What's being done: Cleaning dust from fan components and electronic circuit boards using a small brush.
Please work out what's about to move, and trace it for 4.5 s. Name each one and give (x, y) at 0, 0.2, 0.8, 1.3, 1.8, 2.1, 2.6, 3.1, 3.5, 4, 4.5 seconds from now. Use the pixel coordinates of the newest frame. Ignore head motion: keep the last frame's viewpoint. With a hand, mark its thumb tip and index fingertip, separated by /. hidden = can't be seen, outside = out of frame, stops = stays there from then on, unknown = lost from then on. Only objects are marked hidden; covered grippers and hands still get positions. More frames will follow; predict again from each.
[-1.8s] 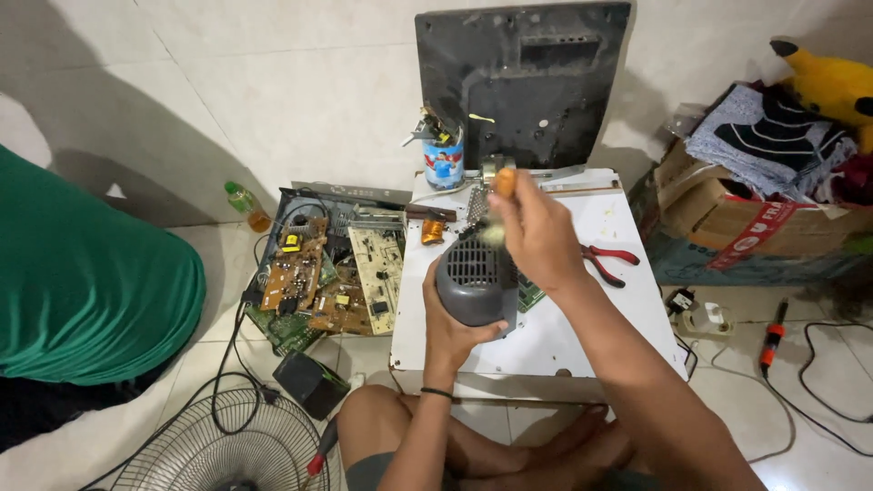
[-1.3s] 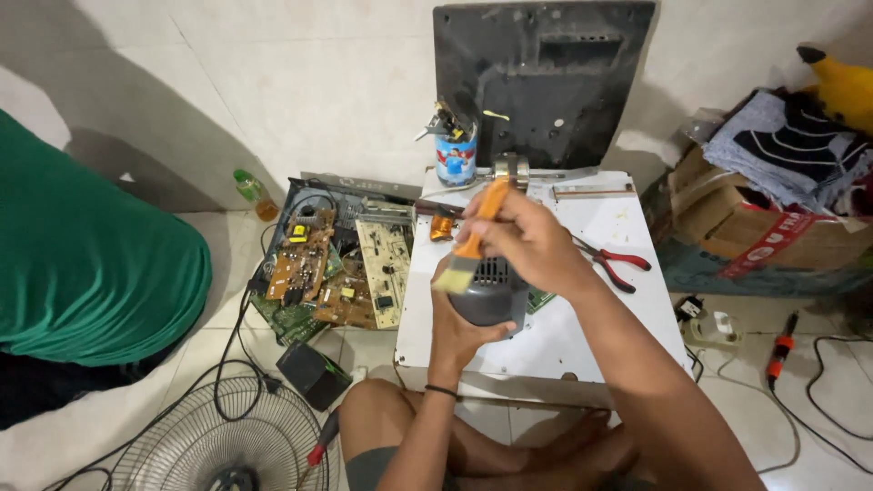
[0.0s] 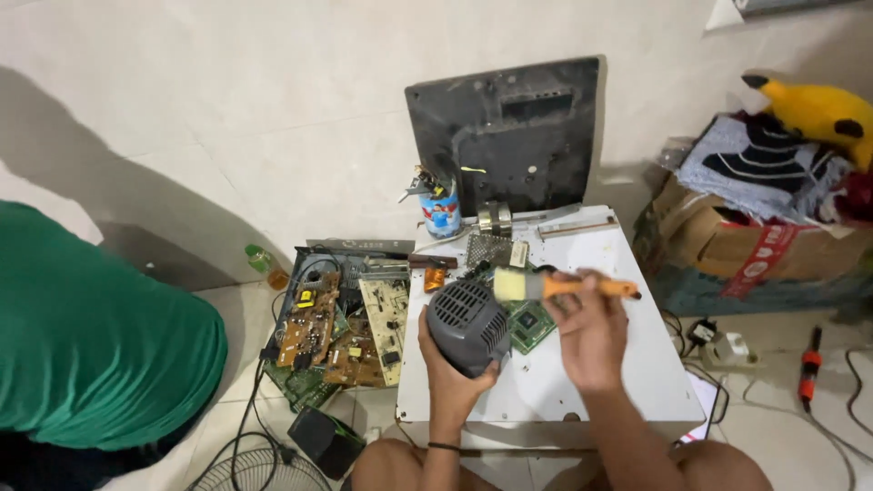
gray vented plastic fan motor cover: (468, 326) (469, 327) (468, 328) (443, 327) (451, 326) stops
small brush with orange handle: (559, 286) (545, 305) (556, 315) (561, 328) (539, 322) (537, 317) (556, 315) (545, 339) (555, 343) (515, 389) (496, 389)
left hand: (495, 365)/(428, 311) (496, 367)/(429, 311) (495, 369)/(430, 310) (434, 354)/(423, 322) (424, 331)/(436, 322) (411, 334)/(433, 324) (417, 332)/(435, 322) (412, 331)/(427, 318) (410, 328)/(420, 312) (411, 333)/(434, 315) (421, 330)/(428, 313)
right hand: (591, 282)/(581, 275) (564, 290)/(552, 290) (567, 308)/(561, 302) (582, 322)/(571, 318) (564, 299)/(559, 302) (541, 306)/(537, 302) (582, 304)/(574, 298) (573, 333)/(565, 324) (581, 345)/(572, 335) (528, 420)/(521, 408) (506, 411)/(494, 396)

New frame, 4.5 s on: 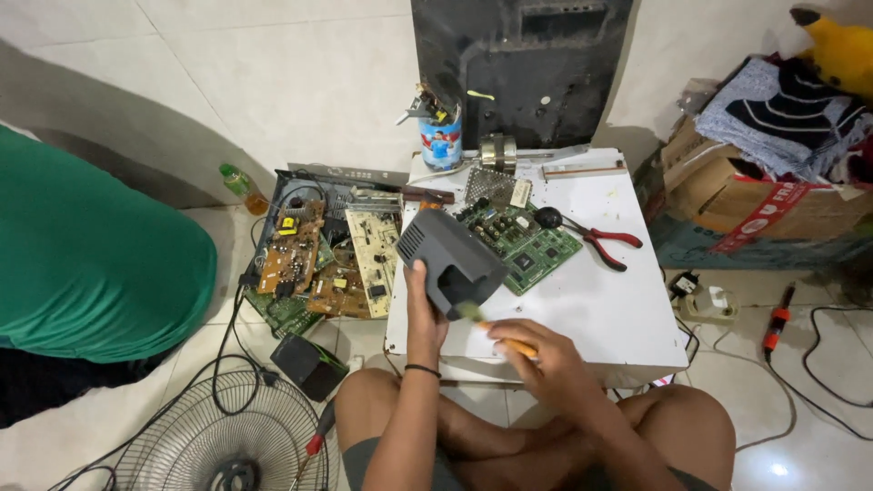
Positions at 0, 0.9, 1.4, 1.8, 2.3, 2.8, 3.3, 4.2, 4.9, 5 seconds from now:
small brush with orange handle: (495, 331) (480, 317) (510, 283) (474, 288) (462, 292) (472, 298) (482, 304) hidden (460, 289) (481, 288)
left hand: (417, 267)/(425, 249) (407, 265)/(417, 251) (417, 256)/(412, 249) (420, 259)/(411, 247) (422, 255)/(410, 249) (413, 269)/(424, 264) (416, 273)/(433, 273) (422, 249)/(410, 239) stops
right hand: (504, 353)/(493, 338) (498, 321)/(484, 311) (519, 304)/(514, 285) (495, 307)/(483, 291) (459, 309)/(454, 304) (489, 296)/(486, 307) (480, 305)/(488, 324) (483, 296)/(479, 302) (474, 293)/(484, 320) (499, 307)/(487, 297)

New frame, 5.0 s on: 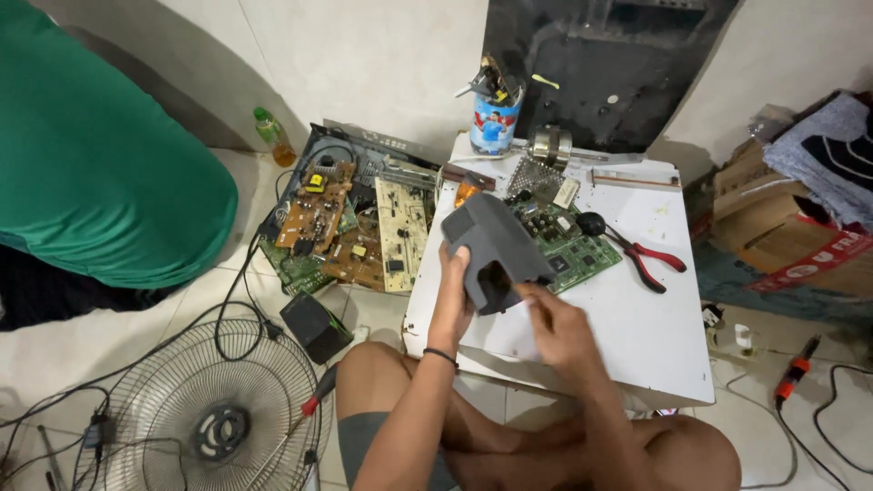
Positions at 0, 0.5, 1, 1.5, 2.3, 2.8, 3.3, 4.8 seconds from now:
gray vented plastic fan motor cover: (495, 248) (497, 251) (478, 245) (480, 250) (469, 244) (411, 251) (388, 251) (507, 258)
small brush with orange handle: (516, 288) (543, 304) (591, 305) (563, 310) (690, 308) (622, 303) (488, 232) (581, 178)
left hand: (464, 238)/(449, 226) (469, 256)/(460, 229) (433, 247)/(459, 232) (430, 246)/(462, 233) (423, 247)/(433, 240) (368, 262)/(386, 258) (341, 266)/(366, 250) (527, 308)/(470, 224)
right hand: (532, 310)/(519, 297) (562, 336)/(551, 308) (619, 331)/(613, 316) (569, 343)/(573, 320) (691, 313)/(695, 309) (612, 299)/(615, 301) (489, 242)/(478, 231) (581, 170)/(584, 152)

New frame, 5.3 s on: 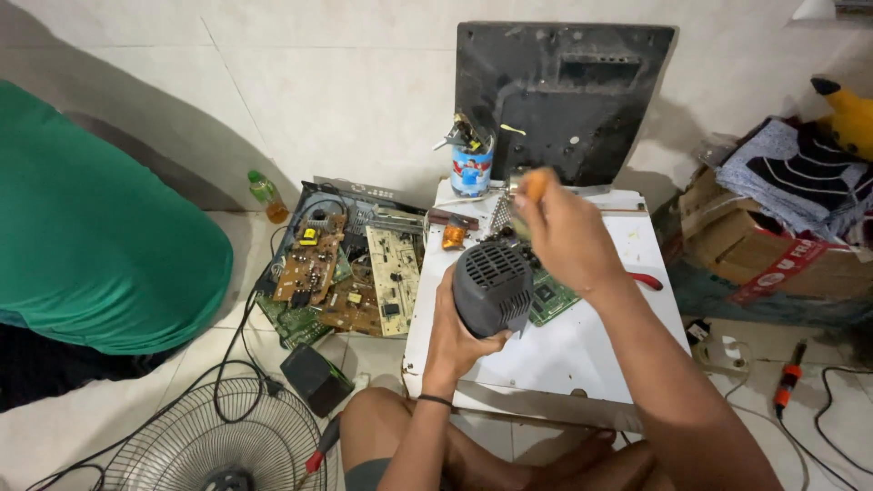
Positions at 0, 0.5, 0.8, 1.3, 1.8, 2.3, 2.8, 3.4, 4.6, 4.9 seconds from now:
gray vented plastic fan motor cover: (492, 289) (493, 289) (478, 275) (490, 282) (482, 286) (491, 288) stops
small brush with orange handle: (532, 198) (565, 210) (545, 300) (561, 309) (596, 323) (607, 285) (610, 272) (595, 290) (560, 330) (564, 322)
left hand: (511, 338)/(465, 262) (516, 337)/(463, 264) (498, 340)/(447, 274) (513, 350)/(470, 273) (497, 347)/(442, 283) (520, 335)/(458, 261) stops
right hand: (520, 200)/(528, 194) (556, 212)/(561, 207) (536, 307)/(521, 301) (550, 337)/(551, 309) (612, 346)/(607, 337) (657, 273)/(646, 262) (648, 260)/(648, 250) (598, 287)/(595, 276) (561, 334)/(559, 331) (557, 326)/(554, 326)

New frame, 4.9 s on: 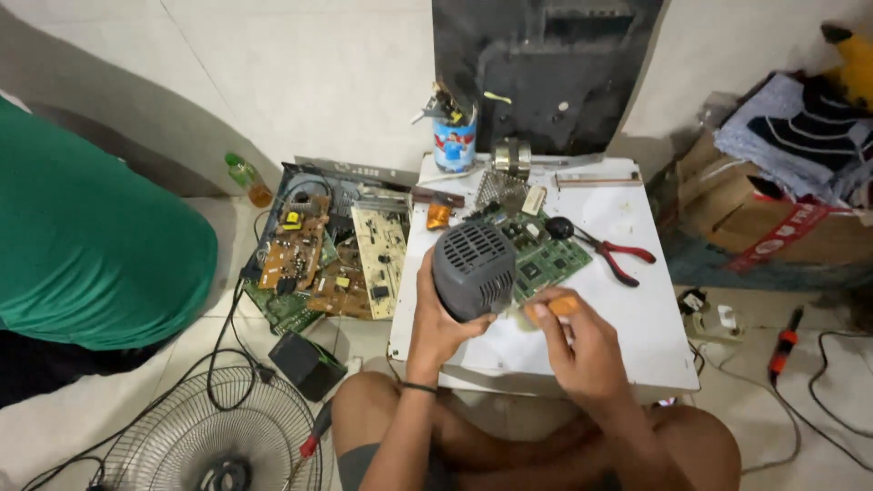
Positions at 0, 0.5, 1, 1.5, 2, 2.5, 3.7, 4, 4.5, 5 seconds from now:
gray vented plastic fan motor cover: (473, 271) (475, 269) (476, 273) (473, 273) (475, 270) (471, 287) (481, 290) (481, 292) (482, 296) (481, 299)
small brush with orange handle: (546, 310) (558, 288) (509, 208) (470, 198) (540, 192) (552, 279) (574, 248) (574, 248) (557, 266) (561, 259)
left hand: (493, 322)/(442, 246) (492, 317)/(442, 243) (499, 322)/(446, 244) (498, 322)/(441, 244) (497, 317)/(436, 240) (478, 293)/(434, 224) (472, 257)/(473, 228) (474, 261)/(477, 227) (471, 252)/(482, 230) (467, 249)/(479, 235)
right hand: (539, 314)/(536, 314) (572, 296)/(572, 273) (501, 195)/(505, 186) (467, 187)/(473, 197) (546, 189)/(541, 182) (563, 273)/(552, 269) (616, 231)/(601, 226) (616, 231)/(599, 227) (569, 252)/(558, 247) (573, 243)/(562, 240)

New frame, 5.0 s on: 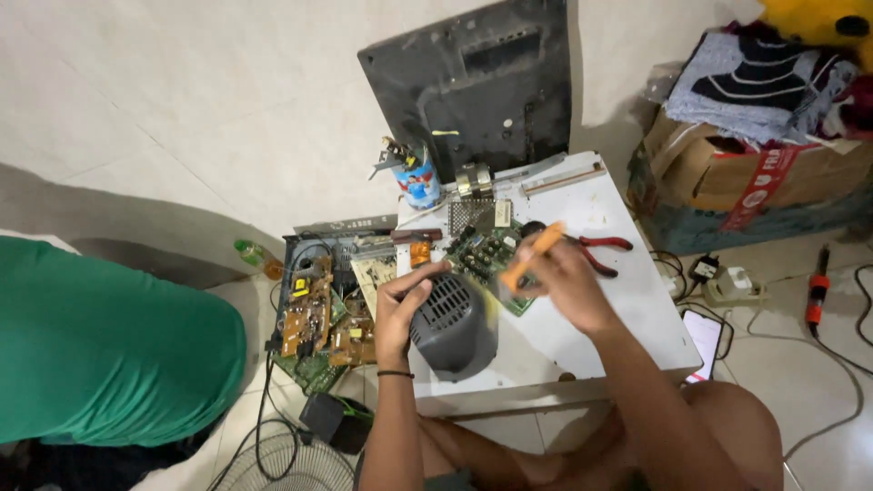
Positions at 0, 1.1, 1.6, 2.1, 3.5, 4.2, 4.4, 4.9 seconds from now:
left hand: (428, 282)/(438, 264) (429, 277)/(438, 263) (439, 283)/(455, 280) (447, 268)/(464, 261) (460, 266)/(468, 248) (457, 263)/(454, 238) (437, 256)/(438, 249) (449, 265)/(449, 254)
right hand: (526, 251)/(519, 250) (508, 273)/(508, 271) (535, 256)/(535, 259) (551, 257)/(542, 255) (558, 258)/(551, 252) (523, 269)/(520, 264) (534, 245)/(530, 242) (542, 246)/(535, 243)

